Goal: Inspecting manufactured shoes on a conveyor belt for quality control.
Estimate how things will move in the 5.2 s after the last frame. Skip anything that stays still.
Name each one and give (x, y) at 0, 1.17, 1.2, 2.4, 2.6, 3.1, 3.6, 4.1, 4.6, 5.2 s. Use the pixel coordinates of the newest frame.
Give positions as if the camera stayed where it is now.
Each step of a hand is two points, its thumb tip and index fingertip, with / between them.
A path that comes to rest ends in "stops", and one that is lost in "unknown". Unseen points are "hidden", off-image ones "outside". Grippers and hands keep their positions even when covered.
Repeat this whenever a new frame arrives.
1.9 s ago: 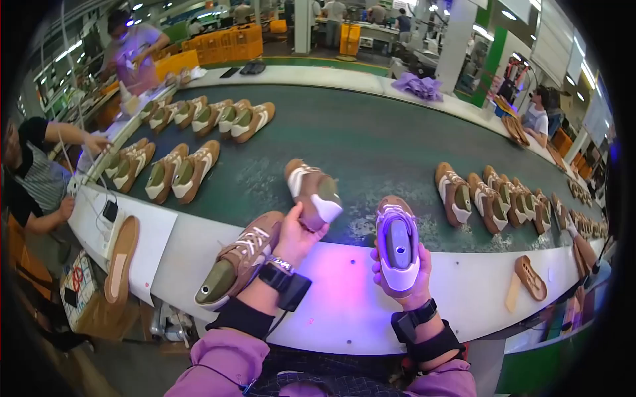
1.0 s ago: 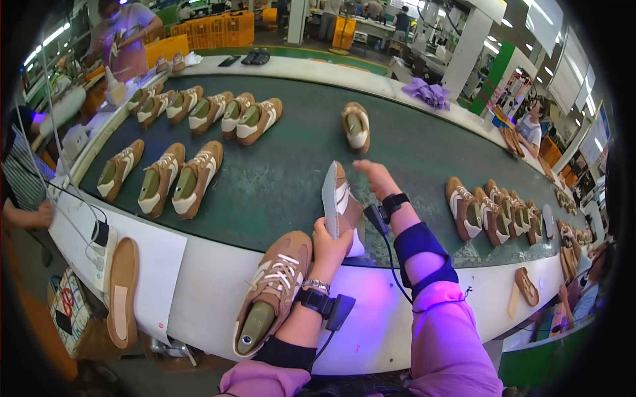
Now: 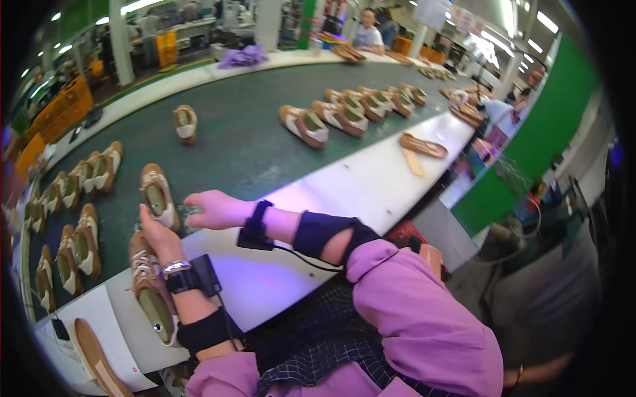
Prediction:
brown sneaker with white stripes: (158, 197) (141, 196) stops
dark bottle with red cap: hidden (367, 273) (367, 273) hidden hidden (384, 277) (369, 275) (333, 302) (343, 289) (354, 295)
left hand: (140, 203)/(152, 195) (246, 259)/(237, 236) (247, 259)/(237, 236) (261, 266)/(249, 243) (263, 264)/(251, 243) (262, 264)/(257, 242) (372, 316)/(358, 256) (348, 324)/(326, 276) (349, 334)/(343, 274) (356, 337)/(350, 275)
right hand: (194, 221)/(190, 200) (358, 280)/(359, 271) (358, 279)/(358, 270) (356, 284)/(360, 282) (356, 286)/(359, 281) (396, 282)/(404, 273) (395, 284)/(396, 244) (346, 316)/(338, 272) (374, 304)/(345, 258) (401, 303)/(355, 257)

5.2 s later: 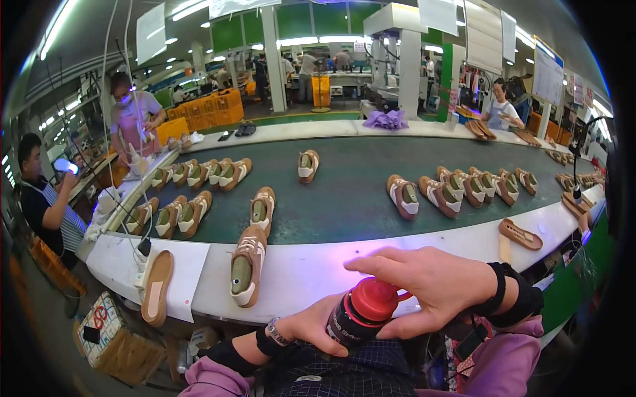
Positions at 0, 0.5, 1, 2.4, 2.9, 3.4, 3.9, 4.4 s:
dark bottle with red cap: (360, 313) (322, 333) (333, 366) (365, 359) (372, 352) stops
left hand: (346, 354)/(376, 309) (319, 356)/(348, 282) (336, 339)/(357, 318) (371, 293)/(387, 301) (380, 285)/(401, 288) (382, 281)/(403, 288) (387, 281)/(399, 285) (386, 277)/(399, 287)
right hand: (384, 328)/(364, 273) (495, 291)/(481, 171) (567, 235)/(548, 245) (546, 234)/(552, 232) (544, 241)/(553, 237) (536, 271)/(554, 227) (520, 346)/(551, 223) (517, 349)/(550, 223)

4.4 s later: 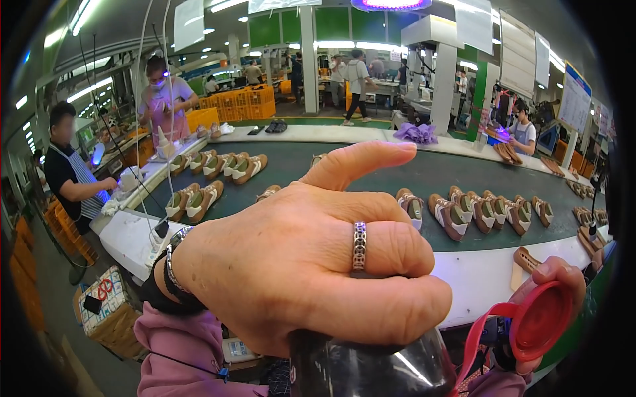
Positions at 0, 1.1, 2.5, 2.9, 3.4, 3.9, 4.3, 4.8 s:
dark bottle with red cap: (371, 365) (375, 366) (398, 362) (423, 352) (443, 345) (436, 348) (462, 338) (476, 335)
left hand: (400, 293)/(411, 306) (402, 293)/(415, 305) (428, 285)/(435, 299) (456, 277)/(464, 286) (478, 269)/(484, 278) unknown
right hand: (509, 386)/(566, 261) (523, 372)/(565, 255) (544, 337)/(568, 245) (543, 348)/(568, 246) (550, 334)/(570, 240) (553, 333)/(571, 235) (553, 322)/(571, 231) (558, 324)/(574, 232)

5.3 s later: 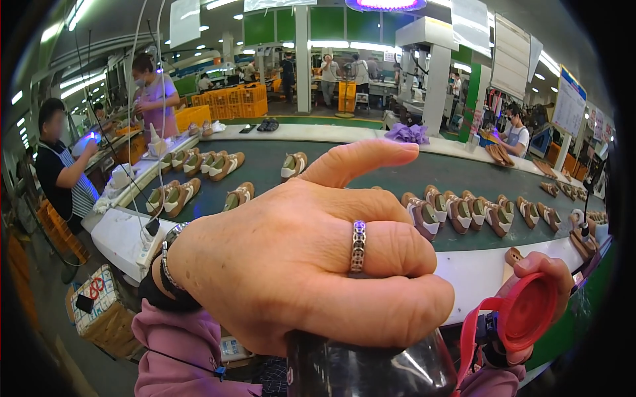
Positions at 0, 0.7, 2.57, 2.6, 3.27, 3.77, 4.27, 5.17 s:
dark bottle with red cap: (371, 365) (391, 366) (435, 365) (436, 364) (424, 360) (448, 361) (439, 357) (480, 353)
left hand: (393, 288)/(402, 299) (420, 291)/(426, 303) (467, 289)/(479, 301) (468, 290)/(481, 301) unknown
right hand: (516, 364)/(550, 244) (530, 312)/(556, 251) (544, 295)/(564, 243) (544, 295)/(564, 244) (540, 320)/(566, 241) (545, 310)/(567, 240) (551, 324)/(572, 235) (557, 322)/(574, 234)

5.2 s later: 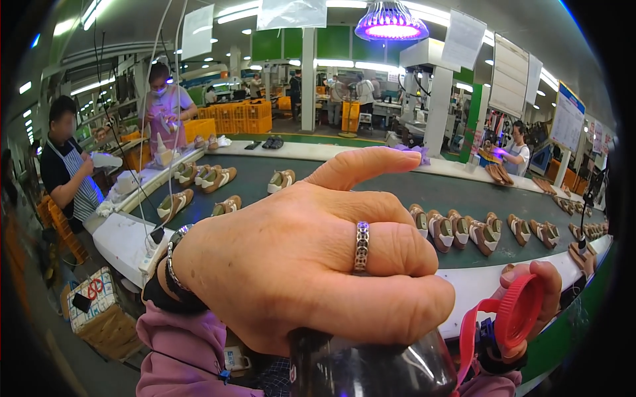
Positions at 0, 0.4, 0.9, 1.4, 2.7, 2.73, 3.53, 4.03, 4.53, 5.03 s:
dark bottle with red cap: (373, 365) (381, 371) (393, 374) (400, 372) (349, 313) (349, 313) (388, 320) (384, 338) (398, 368) (424, 378)
left hand: (395, 296)/(402, 305) (409, 301)/(417, 311) (425, 303)/(435, 315) (435, 302)/(442, 313) (334, 342)/(352, 305) (333, 341)/(350, 305) (366, 343)/(378, 310) (363, 359)/(378, 330) (374, 383)/(390, 364) (400, 382)/(418, 366)
right hand: (504, 353)/(540, 250) (491, 354)/(543, 256) (519, 353)/(550, 250) (523, 345)/(551, 248) (365, 329)/(353, 289) (363, 329)/(351, 290) (403, 324)/(406, 296) (395, 352)/(401, 319) (399, 379)/(416, 357) (430, 381)/(435, 371)

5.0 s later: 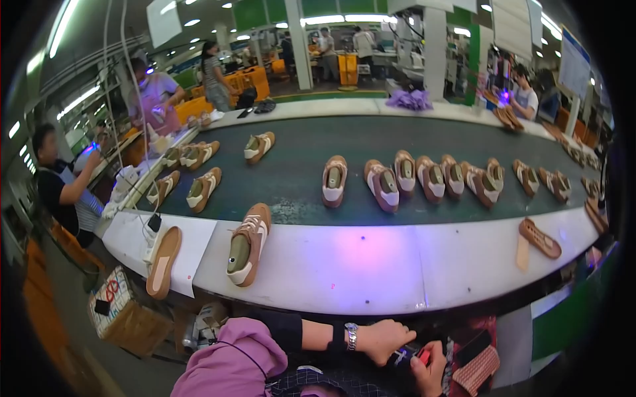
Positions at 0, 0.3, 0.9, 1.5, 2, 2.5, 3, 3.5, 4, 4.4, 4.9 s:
dark bottle with red cap: (410, 355) (429, 361) hidden hidden hidden hidden hidden hidden hidden hidden hidden
brown sneaker with white stripes: (334, 181) (334, 181) (334, 181) (334, 181) (334, 181) (334, 181) (317, 239) (312, 255) (298, 245) (289, 241) (277, 244)
brown sneaker with white stripes: (382, 185) (382, 185) (382, 185) (382, 185) (382, 185) (382, 185) (382, 185) (375, 186) (374, 187) (360, 238) (311, 252)
left hand: (385, 357)/(406, 340) (408, 364)/(432, 350) (388, 298)/(394, 288) (344, 213)/(349, 211) (304, 201)/(304, 201) (306, 201)/(304, 200) (321, 234)/(313, 215) (322, 279)/(308, 242) (297, 262)/(289, 235) (286, 268)/(273, 233) (273, 272)/(256, 250)
right hand: (414, 360)/(423, 348) (426, 368)/(417, 366) (427, 337)/(425, 345) (426, 349)/(427, 353) (370, 206)/(373, 203) (334, 183)/(338, 185) (337, 241)/(332, 241) (379, 189)/(390, 186) (377, 185)/(378, 186) (372, 245)/(377, 228) (295, 273)/(329, 249)

